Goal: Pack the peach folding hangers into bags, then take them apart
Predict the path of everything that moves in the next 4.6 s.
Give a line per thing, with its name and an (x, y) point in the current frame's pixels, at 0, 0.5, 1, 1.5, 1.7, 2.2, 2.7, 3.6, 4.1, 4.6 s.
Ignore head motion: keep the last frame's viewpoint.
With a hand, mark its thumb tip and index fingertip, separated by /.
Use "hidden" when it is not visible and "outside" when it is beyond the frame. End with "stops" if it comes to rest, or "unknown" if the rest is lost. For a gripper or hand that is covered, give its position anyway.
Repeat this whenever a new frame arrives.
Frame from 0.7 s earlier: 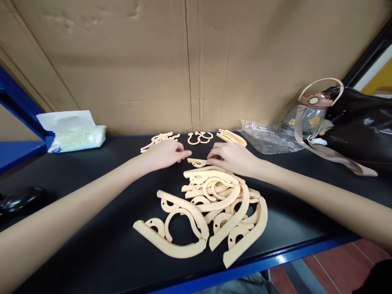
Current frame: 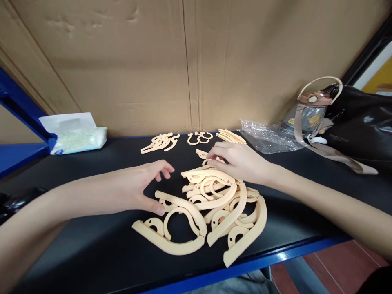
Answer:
peach folding hanger: (174, 225) (188, 211) (212, 226) (268, 239) (266, 223) (296, 164) (232, 165) (185, 175) (180, 191) (175, 181)
right hand: (209, 160)/(210, 162) (189, 201)/(193, 201) (195, 188)/(191, 184) (240, 185)/(231, 180) (238, 161)/(237, 168) (247, 115)/(236, 123) (249, 114)/(245, 119) (220, 160)/(206, 150) (218, 174)/(209, 174) (223, 130)/(224, 135)

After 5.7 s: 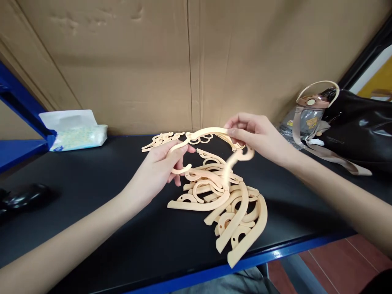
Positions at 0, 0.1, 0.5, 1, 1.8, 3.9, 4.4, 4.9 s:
peach folding hanger: (213, 139) (221, 143) (238, 183) (283, 159) (209, 139) hidden hidden hidden
left hand: (190, 148)/(194, 155) (198, 152)/(201, 156) (208, 152)/(205, 169) (206, 132)/(205, 145) (208, 152)/(202, 165) unknown
right hand: (223, 133)/(223, 137) (221, 139)/(218, 138) (226, 152)/(223, 156) (231, 129)/(226, 136) (231, 142)/(238, 140) unknown

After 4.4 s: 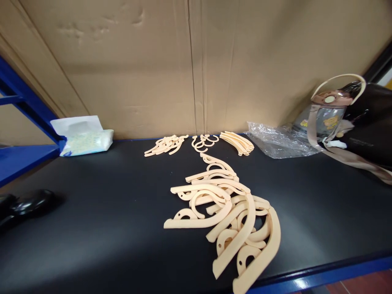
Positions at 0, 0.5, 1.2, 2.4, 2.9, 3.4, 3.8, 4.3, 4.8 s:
peach folding hanger: (217, 164) (217, 164) (226, 149) (245, 188) (281, 193) (275, 170) (235, 170) (194, 173) (184, 187)

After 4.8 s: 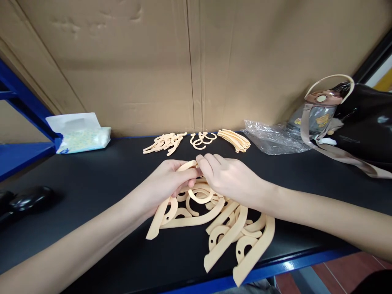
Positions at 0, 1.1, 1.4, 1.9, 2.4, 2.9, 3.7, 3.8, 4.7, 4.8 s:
peach folding hanger: (184, 181) (186, 166) (201, 141) (251, 176) (295, 172) (222, 144) hidden hidden hidden hidden
left hand: (206, 172)/(189, 186) (176, 148)/(189, 151) (189, 144)/(193, 158) (208, 158)/(207, 174) (208, 124)/(206, 137) (210, 118)/(221, 151) (201, 132)/(201, 141) (193, 130)/(190, 139) (189, 194)/(181, 187) (185, 198)/(179, 193)
right hand: (211, 166)/(204, 165) (205, 128)/(199, 149) (209, 140)/(220, 156) (225, 156)/(221, 159) (241, 128)/(241, 135) (254, 122)/(255, 123) (215, 126)/(214, 135) (218, 129)/(219, 136) (204, 170)/(213, 172) (202, 178)/(209, 178)

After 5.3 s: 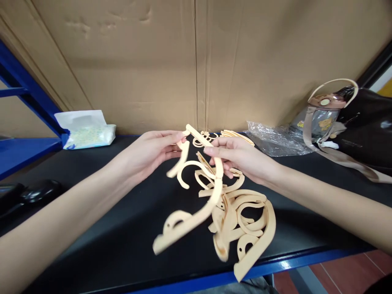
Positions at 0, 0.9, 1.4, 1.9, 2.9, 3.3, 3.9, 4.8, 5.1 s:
peach folding hanger: (202, 184) (294, 157) (279, 167) (213, 157) (202, 172) (181, 165) (174, 176) (237, 153) (261, 137)
left hand: (186, 138)/(190, 141) (211, 132)/(209, 137) (185, 128)/(180, 130) (214, 144)/(221, 152) (217, 162)/(202, 169) (202, 151)/(177, 162) (198, 152)/(174, 160) (210, 138)/(215, 149) (226, 130)/(222, 145)
right hand: (202, 150)/(209, 156) (246, 122)/(238, 128) (254, 126)/(255, 126) (238, 137)/(255, 136) (227, 158)/(220, 160) (241, 118)/(245, 123) (239, 125)/(241, 131) (232, 140)/(225, 142) (233, 125)/(233, 135)

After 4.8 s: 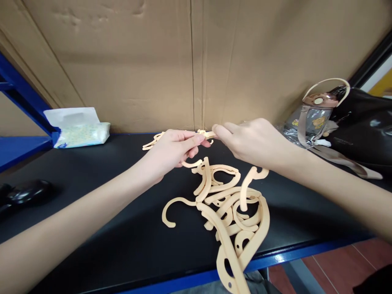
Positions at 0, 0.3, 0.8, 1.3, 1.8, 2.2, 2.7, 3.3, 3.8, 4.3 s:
peach folding hanger: (233, 151) (256, 135) (235, 138) (211, 151) (213, 160) hidden hidden hidden hidden hidden
left hand: (206, 136)/(210, 147) (222, 128)/(218, 143) (211, 125)/(203, 123) (212, 147)/(208, 168) (217, 159)/(211, 178) (204, 145)/(197, 159) (178, 137)/(172, 134) (179, 151)/(175, 151) (178, 149)/(175, 150) (188, 214)/(182, 194)
right hand: (227, 138)/(221, 141) (229, 123)/(229, 133) (250, 117)/(252, 118) (225, 143)/(221, 140) (233, 159)/(220, 154) (232, 129)/(233, 138) (217, 132)/(219, 129) (270, 194)/(258, 180) unknown

